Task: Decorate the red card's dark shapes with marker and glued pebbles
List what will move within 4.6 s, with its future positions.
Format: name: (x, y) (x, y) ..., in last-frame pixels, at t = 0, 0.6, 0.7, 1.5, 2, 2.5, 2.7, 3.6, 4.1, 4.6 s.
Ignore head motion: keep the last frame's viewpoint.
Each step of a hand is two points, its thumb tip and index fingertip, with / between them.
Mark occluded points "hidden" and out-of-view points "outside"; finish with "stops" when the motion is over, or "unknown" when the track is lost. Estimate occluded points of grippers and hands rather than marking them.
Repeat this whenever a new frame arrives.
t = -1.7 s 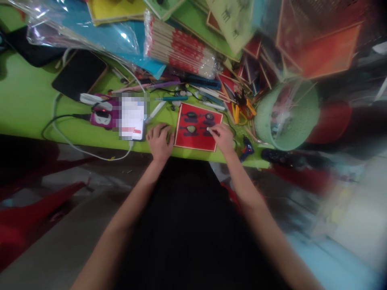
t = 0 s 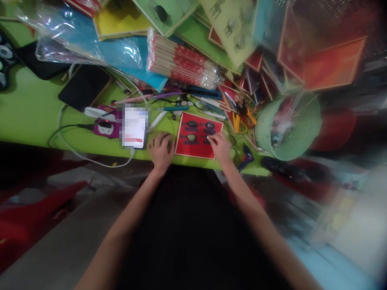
left hand: (172, 141)/(172, 136) (173, 142)/(172, 136) (173, 142)/(172, 136) (173, 141)/(172, 136) (187, 141)/(191, 135) (189, 138)/(193, 135) (192, 137)/(193, 133) (186, 141)/(187, 133) (176, 138)/(177, 128) (175, 138)/(176, 128)
right hand: (209, 137)/(208, 139) (210, 138)/(209, 135) (211, 138)/(210, 135) (209, 137)/(208, 139) (243, 153)/(242, 150) (246, 159)/(247, 161) (243, 159)/(246, 161) (213, 138)/(210, 136) (209, 137)/(207, 139) (209, 136)/(207, 139)

